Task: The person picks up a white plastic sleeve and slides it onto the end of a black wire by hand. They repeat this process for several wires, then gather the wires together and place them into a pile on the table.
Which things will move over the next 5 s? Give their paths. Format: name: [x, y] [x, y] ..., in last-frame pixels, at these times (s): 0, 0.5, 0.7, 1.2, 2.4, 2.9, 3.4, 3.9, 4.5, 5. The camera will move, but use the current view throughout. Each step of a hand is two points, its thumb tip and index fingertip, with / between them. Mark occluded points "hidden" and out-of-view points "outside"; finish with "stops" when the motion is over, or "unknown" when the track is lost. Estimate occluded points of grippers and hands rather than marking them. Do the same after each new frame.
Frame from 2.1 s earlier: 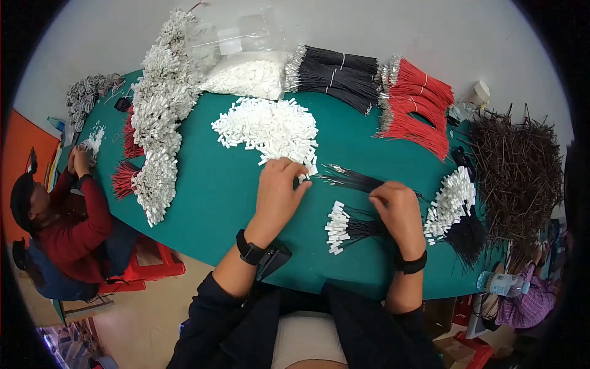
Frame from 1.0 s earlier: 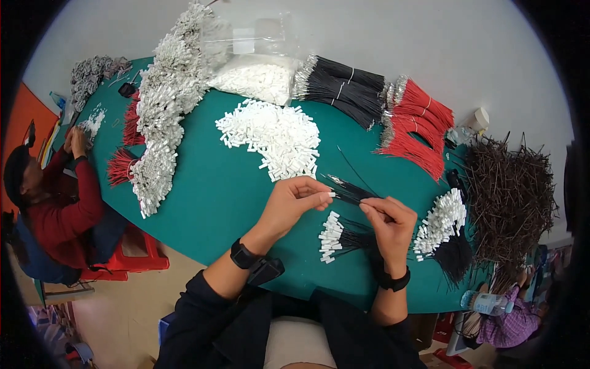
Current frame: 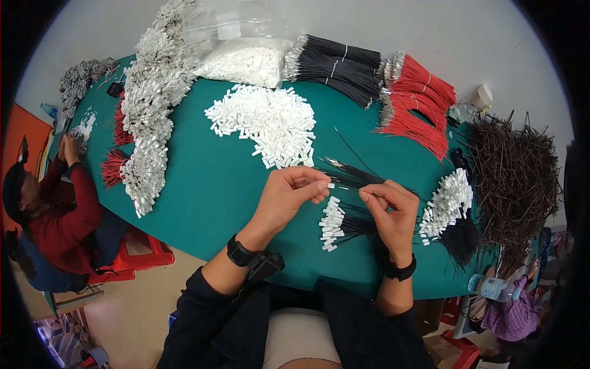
white plastic sleeve: [330, 185] [332, 187] [331, 187] [332, 189] [337, 195] [337, 198] hidden hidden hidden hidden
thin black wire: [360, 191] [359, 193] [359, 193] [356, 194] [356, 197] [355, 203] hidden hidden hidden hidden
white plastic sleeve: hidden hidden hidden hidden hidden hidden hidden hidden [312, 166] [327, 184]
thin black wire: hidden hidden hidden hidden hidden hidden hidden [357, 188] [371, 176] [355, 190]
left hand: [323, 183]/[326, 180] [324, 187]/[327, 180] [325, 187]/[328, 180] [326, 190]/[329, 184] [332, 197]/[333, 192] [334, 198]/[334, 195] [302, 180]/[301, 169] [295, 173]/[294, 162] [311, 171]/[311, 163] [326, 190]/[330, 178]
right hand: [364, 194]/[366, 190] [364, 195]/[367, 190] [364, 194]/[367, 191] [361, 197]/[362, 191] [355, 198]/[355, 193] [355, 204]/[355, 199] [368, 188]/[369, 185] [365, 188]/[366, 186] [374, 177]/[373, 170] [359, 194]/[360, 189]

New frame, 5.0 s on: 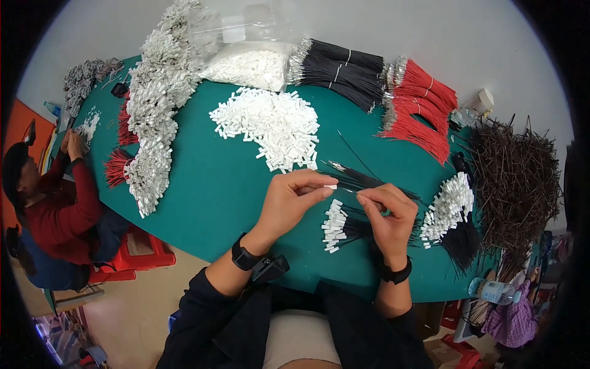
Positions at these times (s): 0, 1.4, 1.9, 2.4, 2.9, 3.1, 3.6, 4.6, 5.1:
white plastic sleeve: [330, 187] [332, 192] [333, 193] [336, 200] [336, 201] [339, 203] [340, 203] hidden hidden
thin black wire: [358, 194] [355, 198] [355, 198] [353, 203] [353, 205] [354, 206] [354, 206] hidden hidden
white plastic sleeve: hidden hidden hidden hidden hidden hidden hidden [298, 172] [326, 182]
left hand: [329, 194]/[333, 182] [332, 196]/[333, 189] [331, 198]/[333, 190] [332, 202]/[334, 196] [334, 202]/[336, 197] [334, 205]/[337, 198] [338, 206]/[339, 201] [296, 174]/[298, 167] [321, 178]/[326, 172]
right hand: [361, 197]/[363, 192] [360, 202]/[362, 195] [359, 203]/[361, 196] [354, 206]/[356, 200] [354, 208]/[353, 203] [354, 207]/[353, 202] [355, 208]/[355, 201] [376, 186]/[376, 183] [375, 189]/[371, 179]

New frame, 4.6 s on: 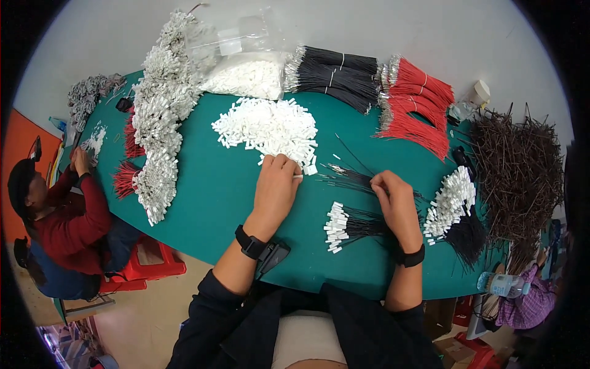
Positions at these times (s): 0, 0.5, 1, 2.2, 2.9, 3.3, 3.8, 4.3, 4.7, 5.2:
white plastic sleeve: [299, 176] [326, 184] [331, 192] [335, 196] [335, 194] [337, 196] hidden hidden hidden hidden
thin black wire: [371, 186] [366, 186] [360, 190] [353, 197] [353, 197] [352, 199] [352, 202] [352, 202] [352, 204] [362, 209]
left hand: [298, 178]/[298, 171] [320, 181]/[325, 174] [325, 185]/[329, 183] [331, 194]/[333, 192] stops
right hand: [375, 185]/[375, 182] [373, 188]/[369, 178] [367, 191]/[363, 180] [357, 199]/[355, 194] [356, 200]/[358, 198] [354, 200]/[355, 198] [353, 202]/[355, 201] [352, 204]/[353, 200] [350, 204]/[351, 201] [370, 208]/[370, 204]

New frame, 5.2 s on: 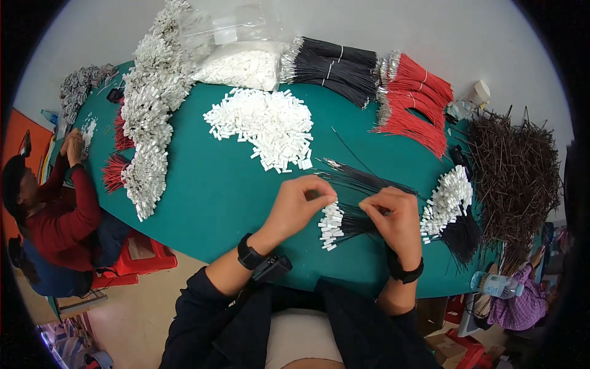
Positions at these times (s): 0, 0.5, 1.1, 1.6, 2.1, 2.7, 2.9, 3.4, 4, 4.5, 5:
white plastic sleeve: hidden hidden hidden [303, 160] [325, 174] [338, 169] [339, 169] [338, 178] [337, 187] hidden hidden
thin black wire: hidden hidden [349, 181] [355, 184] [360, 184] [367, 181] [366, 181] [367, 179] [357, 186] [361, 184] [374, 180]
left hand: [331, 198]/[331, 196] [305, 172]/[306, 160] [309, 169]/[307, 160] [308, 165]/[304, 158] [316, 170]/[320, 168] [333, 164]/[340, 163] [336, 172]/[344, 164] [337, 181]/[346, 173] [337, 188]/[343, 182] [343, 185]/[345, 184] [349, 176]/[357, 176]
right hand: [366, 206]/[367, 201] [356, 192]/[357, 188] [355, 190]/[356, 191] [359, 185]/[359, 183] [364, 186]/[365, 180] [367, 185]/[371, 179] [367, 184]/[370, 179] [371, 181]/[374, 176] [358, 191]/[361, 183] [364, 191]/[367, 182] [375, 183]/[379, 177]

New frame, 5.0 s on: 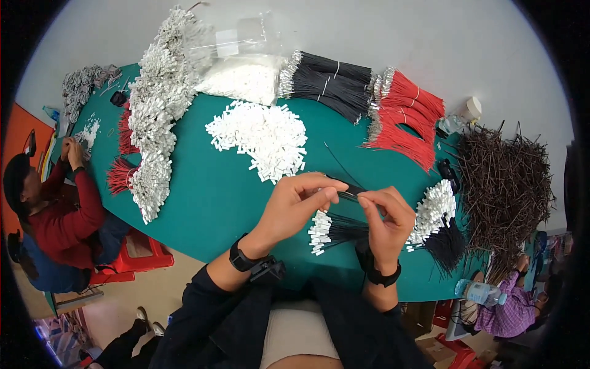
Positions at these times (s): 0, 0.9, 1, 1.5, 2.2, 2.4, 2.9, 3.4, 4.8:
white plastic sleeve: hidden [318, 183] [319, 187] [327, 184] [332, 192] [333, 192] [333, 195] [336, 200] hidden
thin black wire: [342, 166] [342, 166] [342, 166] [342, 166] [342, 166] [342, 166] [342, 166] [342, 166] [330, 155]
left hand: [335, 192]/[342, 192] [318, 174]/[331, 169] [318, 176]/[332, 177] [321, 177]/[336, 188] [325, 193]/[330, 189] [325, 194]/[330, 186] [327, 198]/[329, 190] [329, 204]/[331, 198] [299, 170]/[303, 161]
right hand: [359, 199]/[362, 194] [353, 193]/[357, 189] [353, 194]/[355, 190] [354, 195]/[356, 190] [353, 201]/[357, 198] [354, 202]/[359, 198] [354, 201]/[357, 199] [348, 203]/[352, 200] [332, 155]/[337, 154]

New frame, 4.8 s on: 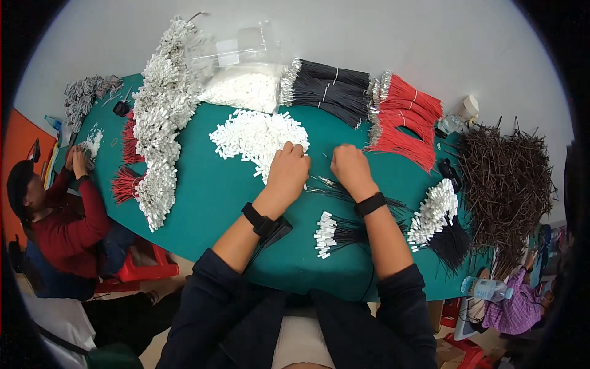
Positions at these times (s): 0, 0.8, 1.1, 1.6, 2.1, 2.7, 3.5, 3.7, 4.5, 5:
white plastic sleeve: hidden [333, 193] [336, 195] [332, 191] [332, 195] [333, 199] [338, 204] [339, 204] [338, 204] hidden
thin black wire: [333, 160] [357, 197] [356, 200] [359, 199] [357, 201] [357, 202] [354, 207] [354, 207] [352, 207] hidden
left hand: [303, 176]/[307, 166] [323, 186]/[341, 193] [326, 193]/[337, 189] [329, 195]/[333, 184] [329, 201]/[330, 190] [330, 205]/[330, 195] [331, 210]/[334, 200] [332, 210]/[335, 200] [335, 208]/[336, 202] [304, 190]/[305, 180]
right hand: [335, 159]/[339, 159] [359, 197]/[361, 193] [356, 201]/[359, 197] [360, 201]/[364, 196] [359, 204]/[363, 199] [359, 205]/[363, 201] [355, 209]/[357, 203] [355, 210]/[357, 204] [353, 209]/[353, 203] [351, 204]/[353, 196]

